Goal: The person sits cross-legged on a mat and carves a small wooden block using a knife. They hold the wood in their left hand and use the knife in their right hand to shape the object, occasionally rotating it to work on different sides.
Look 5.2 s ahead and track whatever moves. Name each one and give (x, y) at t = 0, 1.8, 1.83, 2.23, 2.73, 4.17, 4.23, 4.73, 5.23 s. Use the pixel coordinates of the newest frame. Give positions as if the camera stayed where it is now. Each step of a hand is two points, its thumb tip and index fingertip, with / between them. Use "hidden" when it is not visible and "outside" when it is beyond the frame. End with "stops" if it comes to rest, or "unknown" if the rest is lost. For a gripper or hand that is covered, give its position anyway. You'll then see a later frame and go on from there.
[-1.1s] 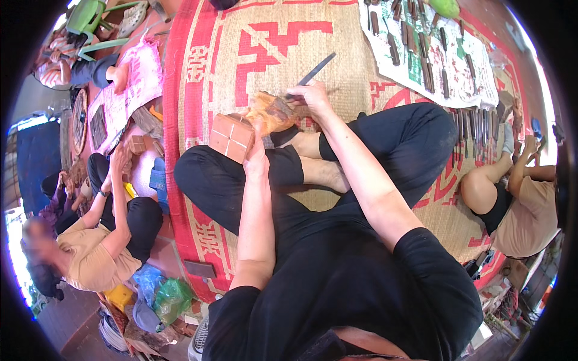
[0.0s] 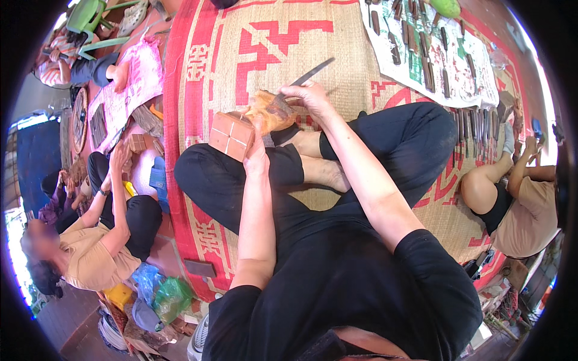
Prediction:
carved wooden figure with square base: (252, 123) (256, 122) (255, 122) (255, 123) (257, 123) (250, 120) (251, 120) (259, 116) (268, 115)
long flat metal carving knife: (306, 77) (309, 79) (309, 79) (309, 80) (316, 84) (328, 85) (328, 85) (331, 81) (328, 85)
left hand: (257, 119)/(245, 111) (263, 120)/(248, 112) (263, 120)/(247, 112) (265, 121)/(248, 110) (263, 120)/(245, 111) (260, 114)/(236, 110) (261, 114)/(237, 110) (264, 112)/(244, 106) (248, 127)/(248, 113)
right hand: (284, 89)/(285, 91) (290, 94)/(289, 94) (292, 92)/(291, 93) (289, 98)/(291, 99) (296, 97)/(297, 98) (306, 91)/(305, 94) (306, 91)/(305, 94) (307, 87)/(309, 90) (309, 91)/(313, 92)

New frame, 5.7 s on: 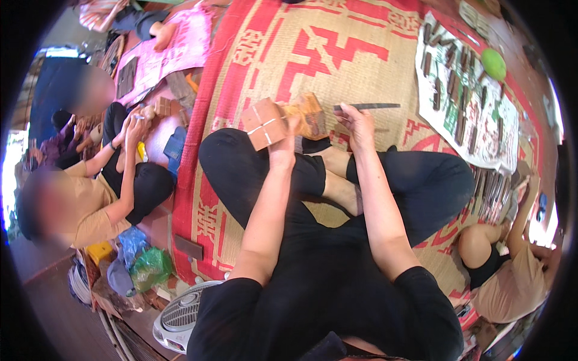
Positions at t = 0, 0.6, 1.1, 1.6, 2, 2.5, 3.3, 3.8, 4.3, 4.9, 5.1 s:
long flat metal carving knife: (367, 106) (356, 105) (354, 105) (363, 107) (355, 105) (361, 107) (351, 115) (349, 126) (347, 126) (335, 133) (365, 120)
right hand: (344, 105)/(343, 106) (330, 109)/(329, 109) (328, 111)/(328, 111) (338, 107)/(337, 108) (328, 110)/(328, 109) (336, 109)/(337, 109) (328, 132)/(325, 120) (330, 141)/(328, 129) (328, 137)/(326, 126) (325, 145)/(324, 135) (336, 128)/(334, 131)

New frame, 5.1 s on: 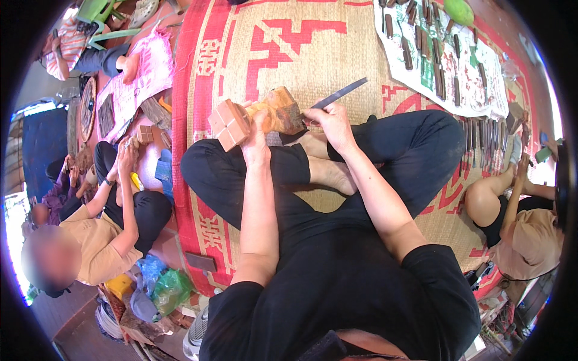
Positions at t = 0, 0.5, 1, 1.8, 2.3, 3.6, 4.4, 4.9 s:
long flat metal carving knife: (334, 97) (320, 81) (319, 83) (328, 85) (321, 81) (331, 78) (330, 76) (320, 73)
right hand: (306, 112)/(306, 115) (296, 94)/(297, 96) (297, 97)/(298, 95) (304, 93)/(306, 92) (299, 90)/(300, 90) (303, 84)/(304, 84) (304, 81)/(304, 82) (299, 81)/(298, 81)

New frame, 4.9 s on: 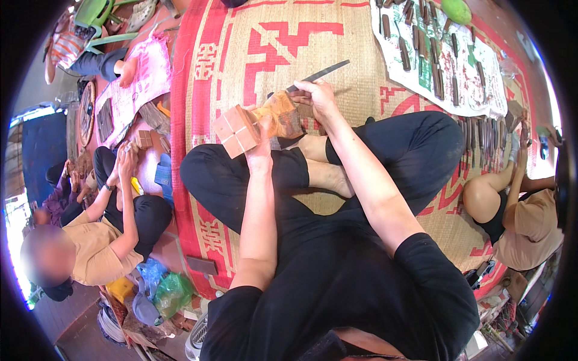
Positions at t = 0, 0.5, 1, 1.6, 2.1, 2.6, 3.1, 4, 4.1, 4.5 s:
carved wooden figure with square base: (257, 123) (258, 124) (268, 127) (268, 124) (272, 127) (274, 128) (271, 128) (275, 128) stops
long flat metal carving knife: (318, 75) (316, 75) (324, 77) (329, 77) (326, 78) (331, 76) (330, 77) (328, 75) stops
left hand: (269, 117)/(250, 107) (272, 118)/(254, 107) (283, 120)/(272, 104) (284, 121)/(266, 105) (288, 122)/(272, 105) (291, 123)/(274, 106) (290, 123)/(272, 105) (294, 124)/(279, 107) (295, 124)/(280, 107) (297, 126)/(285, 109)
right hand: (297, 83)/(296, 84) (298, 82)/(296, 84) (308, 81)/(303, 81) (310, 82)/(309, 83) (308, 86)/(307, 85) (314, 82)/(312, 81) (310, 86)/(310, 84) (310, 84)/(309, 83) (314, 82)/(314, 82) (308, 87)/(308, 86)

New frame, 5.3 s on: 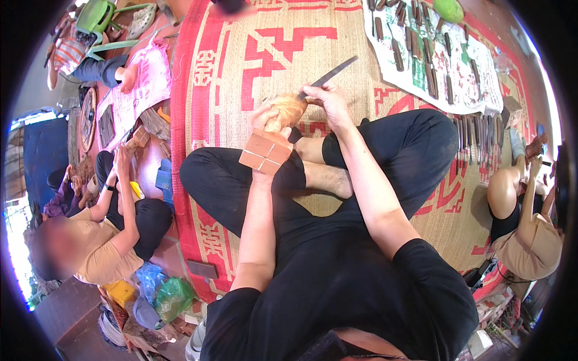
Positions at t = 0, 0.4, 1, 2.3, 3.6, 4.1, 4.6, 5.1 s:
carved wooden figure with square base: (274, 132) (271, 128) (256, 129) (266, 136) (273, 140) (277, 140) stops
long flat metal carving knife: (327, 77) (325, 79) (326, 89) (339, 81) (332, 80) (329, 79) (335, 75) (329, 70)
left hand: (291, 128)/(277, 112) (287, 122)/(263, 111) (249, 121)/(243, 118) (268, 128)/(257, 121) (283, 131)/(270, 122) (290, 131)/(276, 121) (286, 132)/(277, 122) (286, 136)/(268, 122)
right hand: (308, 87)/(307, 85) (303, 92)/(303, 91) (297, 103)/(297, 98) (310, 94)/(311, 93) (307, 95)/(307, 95) (307, 93)/(309, 94) (310, 89)/(310, 88) (305, 89)/(305, 88)

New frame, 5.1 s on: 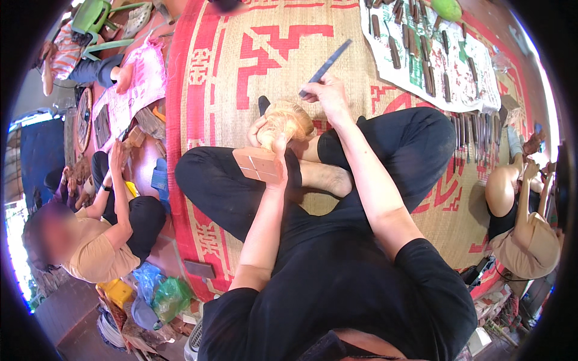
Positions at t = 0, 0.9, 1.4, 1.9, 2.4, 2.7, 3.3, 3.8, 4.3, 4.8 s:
long flat metal carving knife: (325, 68) (323, 65) (320, 65) (317, 63) (298, 69) (306, 60) (288, 74) (295, 74) (308, 68) (315, 77)
left hand: (281, 134)/(264, 120) (290, 137)/(271, 121) (292, 138)/(272, 121) (296, 139)/(274, 121) stops
right hand: (301, 88)/(301, 86) (300, 86)/(302, 85) (298, 86)/(301, 87) (298, 85)/(300, 86) (289, 93)/(289, 90) (292, 84)/(293, 83) (285, 96)/(290, 98) (288, 98)/(294, 99) (296, 92)/(298, 92) (297, 102)/(296, 98)

